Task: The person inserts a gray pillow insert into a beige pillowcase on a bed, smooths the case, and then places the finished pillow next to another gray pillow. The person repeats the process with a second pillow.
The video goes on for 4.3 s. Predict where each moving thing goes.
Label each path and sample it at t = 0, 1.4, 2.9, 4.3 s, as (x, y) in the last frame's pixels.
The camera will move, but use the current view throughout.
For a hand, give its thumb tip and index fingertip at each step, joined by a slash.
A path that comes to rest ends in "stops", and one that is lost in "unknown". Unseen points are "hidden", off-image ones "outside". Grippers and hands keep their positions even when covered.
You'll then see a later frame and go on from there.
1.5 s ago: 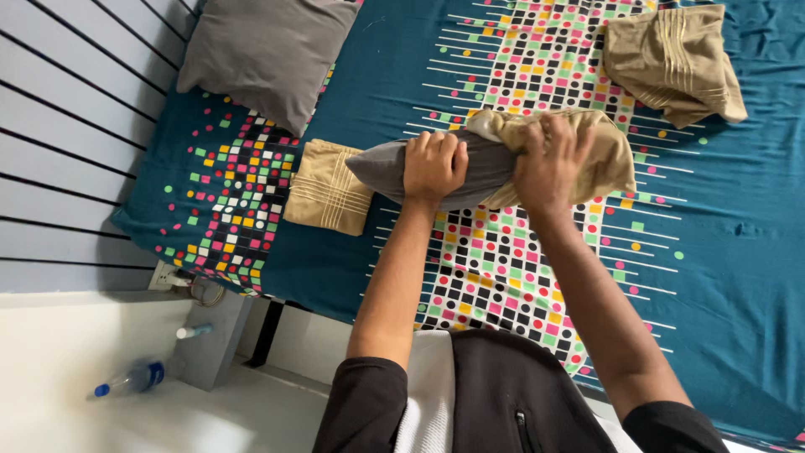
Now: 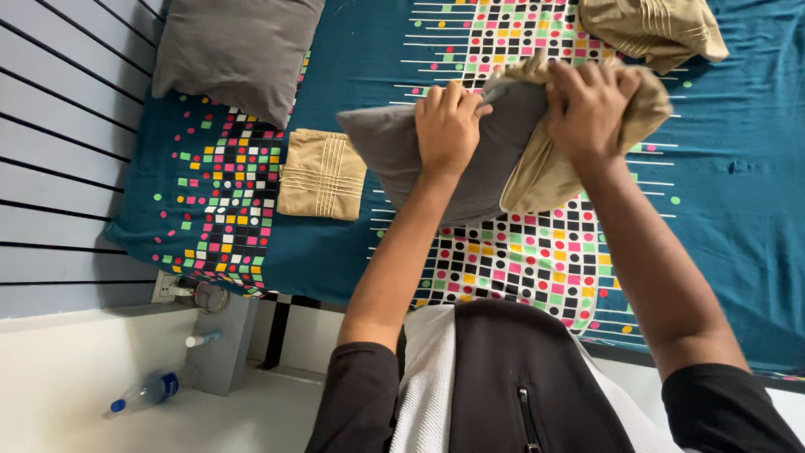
gray pillow insert: (459, 154) (445, 128) (459, 120) (483, 205)
beige striped pillowcase: (579, 132) (530, 115) (543, 70) (716, 153)
left hand: (491, 108)/(478, 106) (473, 201)/(483, 164) (446, 123)/(453, 98) (470, 249)/(472, 238)
right hand: (554, 87)/(554, 71) (498, 177)/(498, 148) (559, 103)/(537, 81) outside

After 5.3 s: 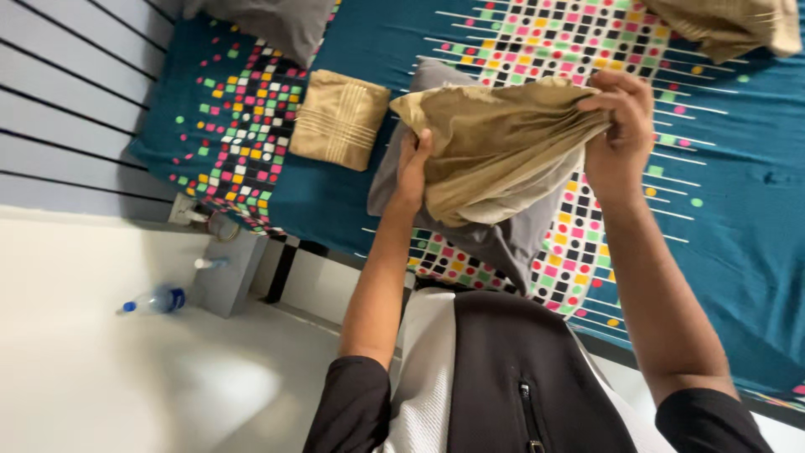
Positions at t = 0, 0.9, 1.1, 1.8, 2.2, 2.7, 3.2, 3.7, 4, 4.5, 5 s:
beige striped pillowcase: (497, 145) (488, 157) (482, 160) (470, 144) (485, 130) (459, 123) (453, 35) (466, 157) (467, 157) (456, 168) (457, 174)
left hand: (428, 135)/(431, 125) (470, 162)/(472, 145) (464, 167)/(455, 145) (344, 95)/(354, 99) (369, 97)/(368, 96) (351, 63)/(359, 71) (293, 32)/(304, 27) (390, 219)/(398, 200) (413, 187)/(416, 161) (497, 114)/(507, 105) (483, 104)/(482, 90)
right hand: (590, 110)/(583, 105) (535, 178)/(543, 126) (523, 180)/(514, 133) (605, 65)/(587, 69) (543, 63)/(541, 62) (580, 37)/(555, 60) (635, 15)/(619, 15) (532, 222)/(529, 211) (546, 153)/(562, 139) (527, 112)/(535, 100) (506, 124)/(513, 120)

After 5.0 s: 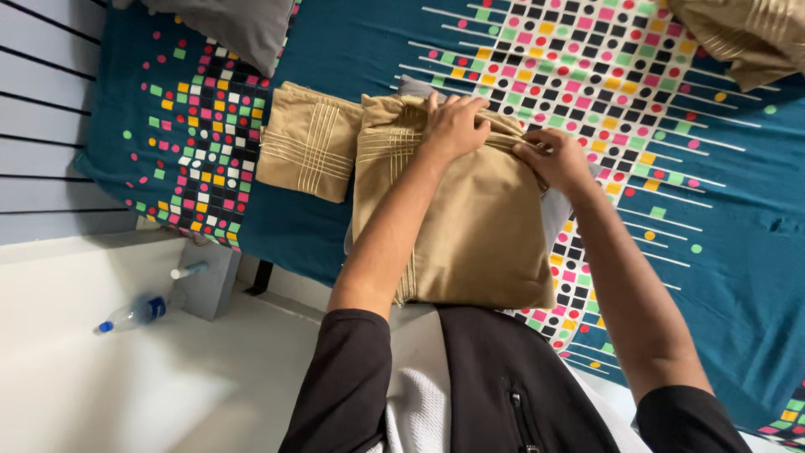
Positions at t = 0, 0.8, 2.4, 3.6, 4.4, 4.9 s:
beige striped pillowcase: (455, 204) (482, 192) (274, 147) (390, 173) (399, 174) (393, 180)
left hand: (488, 120)/(487, 100) (463, 82)/(457, 78) (121, 233)/(125, 236) (351, 273)/(356, 258) (377, 271)/(370, 262) (358, 241)/(343, 235)
right hand: (514, 150)/(523, 140) (639, 96)/(623, 105) unknown

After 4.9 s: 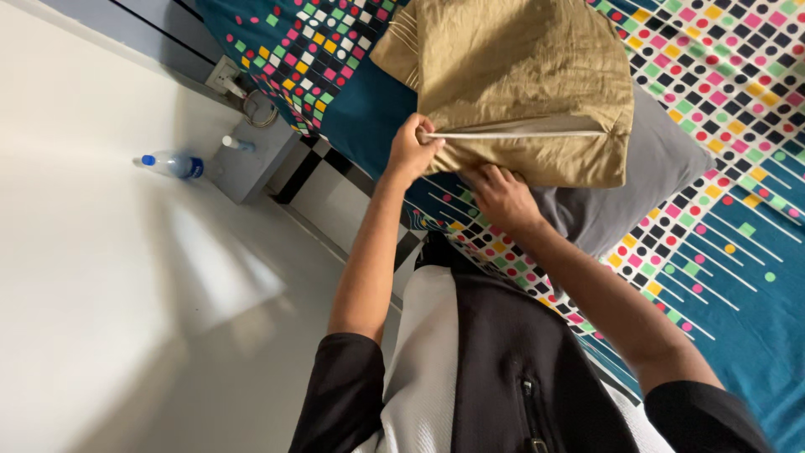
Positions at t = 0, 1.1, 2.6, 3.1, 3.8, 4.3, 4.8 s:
beige striped pillowcase: (525, 88) (528, 108) (536, 112) (640, 176) outside outside outside
left hand: (448, 143)/(437, 132) (428, 169)/(435, 160) (412, 145)/(408, 149) (447, 134)/(443, 121) outside outside outside/(802, 164)
right hand: (467, 194)/(462, 175) (616, 154)/(622, 150) (665, 156)/(662, 172) outside outside outside outside

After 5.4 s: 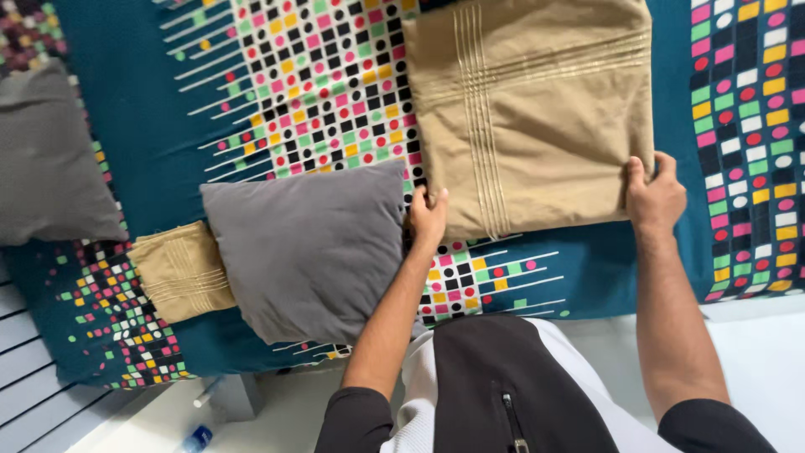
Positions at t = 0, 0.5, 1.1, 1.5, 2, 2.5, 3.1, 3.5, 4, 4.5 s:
beige striped pillowcase: (531, 116) (547, 117) (547, 157) stops
left hand: (445, 193)/(428, 188) (462, 237)/(434, 211) (462, 244)/(463, 217) (492, 202)/(484, 172) (490, 196)/(470, 164) (494, 203)/(474, 170) (497, 246)/(476, 215) (490, 179)/(480, 145) (469, 104)/(458, 62) (459, 82)/(429, 49)
right hand: (635, 158)/(654, 157) (657, 187)/(688, 175) (522, 222)/(534, 188) (486, 198)/(484, 165) (534, 164)/(545, 132) (599, 168)/(627, 138) (615, 207)/(647, 181) (537, 164)/(560, 128) (479, 108)/(489, 61) (577, 50)/(615, 6)

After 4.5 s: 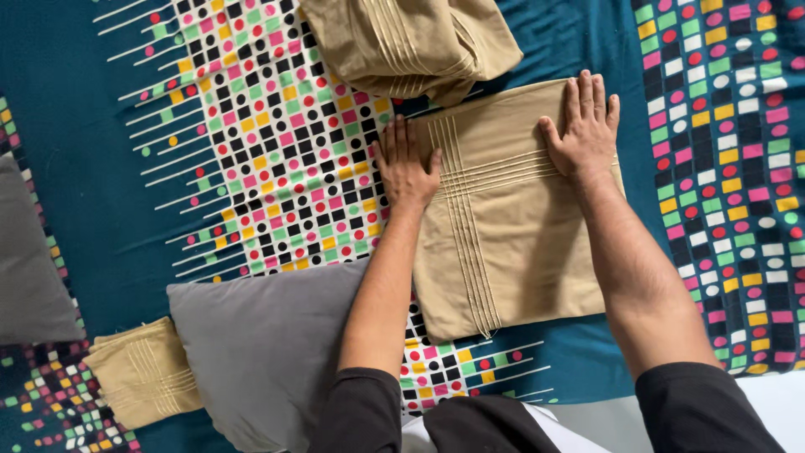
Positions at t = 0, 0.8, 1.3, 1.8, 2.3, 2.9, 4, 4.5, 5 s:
beige striped pillowcase: (409, 43) (409, 43) (409, 43) (409, 43) (409, 43) (409, 43) (428, 78) (408, 237) (375, 379)
left hand: (439, 148)/(410, 120) (483, 295)/(460, 266) (488, 365)/(486, 342) (482, 380)/(476, 356) (481, 357)/(477, 342) (452, 242)/(443, 226) (443, 243)/(428, 225) (430, 365)/(382, 374) outside
right hand: (544, 118)/(576, 78) (592, 262)/(616, 228) (591, 316)/(611, 288) (502, 358)/(511, 325) (509, 349)/(515, 333) (481, 210)/(488, 193) (467, 164)/(474, 161) (490, 437)/(492, 421) outside

